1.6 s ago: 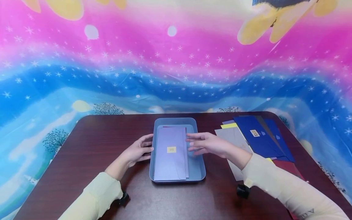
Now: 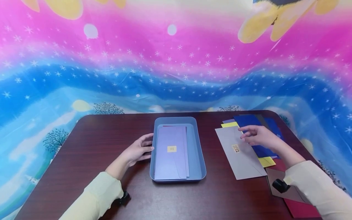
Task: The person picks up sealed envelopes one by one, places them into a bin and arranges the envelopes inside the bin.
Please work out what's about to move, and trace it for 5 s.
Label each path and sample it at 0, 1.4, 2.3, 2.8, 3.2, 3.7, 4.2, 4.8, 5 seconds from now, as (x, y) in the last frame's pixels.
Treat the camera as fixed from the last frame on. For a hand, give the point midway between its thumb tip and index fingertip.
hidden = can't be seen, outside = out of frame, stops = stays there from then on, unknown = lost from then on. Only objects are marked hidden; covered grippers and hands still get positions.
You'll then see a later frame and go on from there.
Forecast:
light gray envelope: (239, 153) (233, 153) (235, 150) (238, 145) (237, 138) (220, 131) (199, 135) (185, 140) (181, 143)
right hand: (242, 135) (240, 149) (245, 146) (249, 135) (250, 129) (235, 124) (213, 128) (198, 134) (195, 136)

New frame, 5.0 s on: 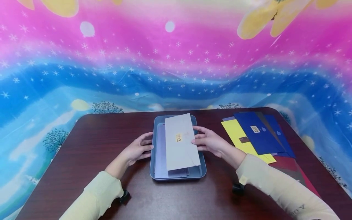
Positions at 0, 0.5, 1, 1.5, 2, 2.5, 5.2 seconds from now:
light gray envelope: (181, 141) (178, 147) (177, 149) stops
right hand: (194, 134) (191, 139) (194, 140) (194, 141) (196, 139) (211, 130) unknown

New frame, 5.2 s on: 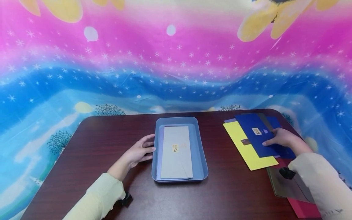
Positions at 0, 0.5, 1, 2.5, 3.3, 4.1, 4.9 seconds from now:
dark blue envelope with heart: hidden hidden hidden (239, 133) (219, 127) (195, 132) (182, 146)

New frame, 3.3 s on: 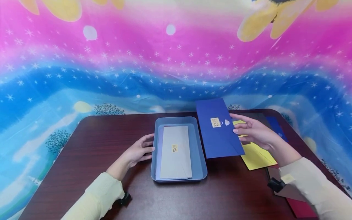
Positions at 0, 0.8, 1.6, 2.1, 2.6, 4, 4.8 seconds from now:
dark blue envelope with heart: (219, 127) (194, 131) (182, 145) (178, 149) (176, 149) stops
right hand: (234, 122) (210, 128) (196, 140) (192, 142) (189, 147) (201, 128) (234, 120)

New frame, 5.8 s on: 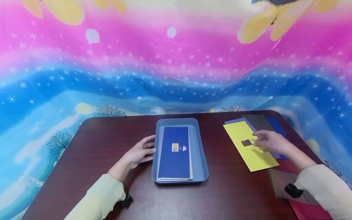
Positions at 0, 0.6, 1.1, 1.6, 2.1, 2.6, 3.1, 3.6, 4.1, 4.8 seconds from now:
yellow envelope: (249, 145) (249, 145) (248, 145) (246, 145) (246, 141) (246, 142) (245, 142) hidden hidden (240, 140)

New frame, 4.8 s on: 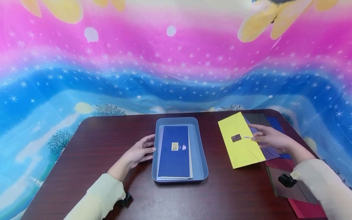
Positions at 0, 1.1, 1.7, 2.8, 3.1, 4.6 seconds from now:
yellow envelope: (240, 140) (219, 128) (199, 132) (187, 141) (183, 142) (176, 151)
right hand: (253, 131) (234, 122) (214, 126) (201, 134) (197, 135) (195, 145)

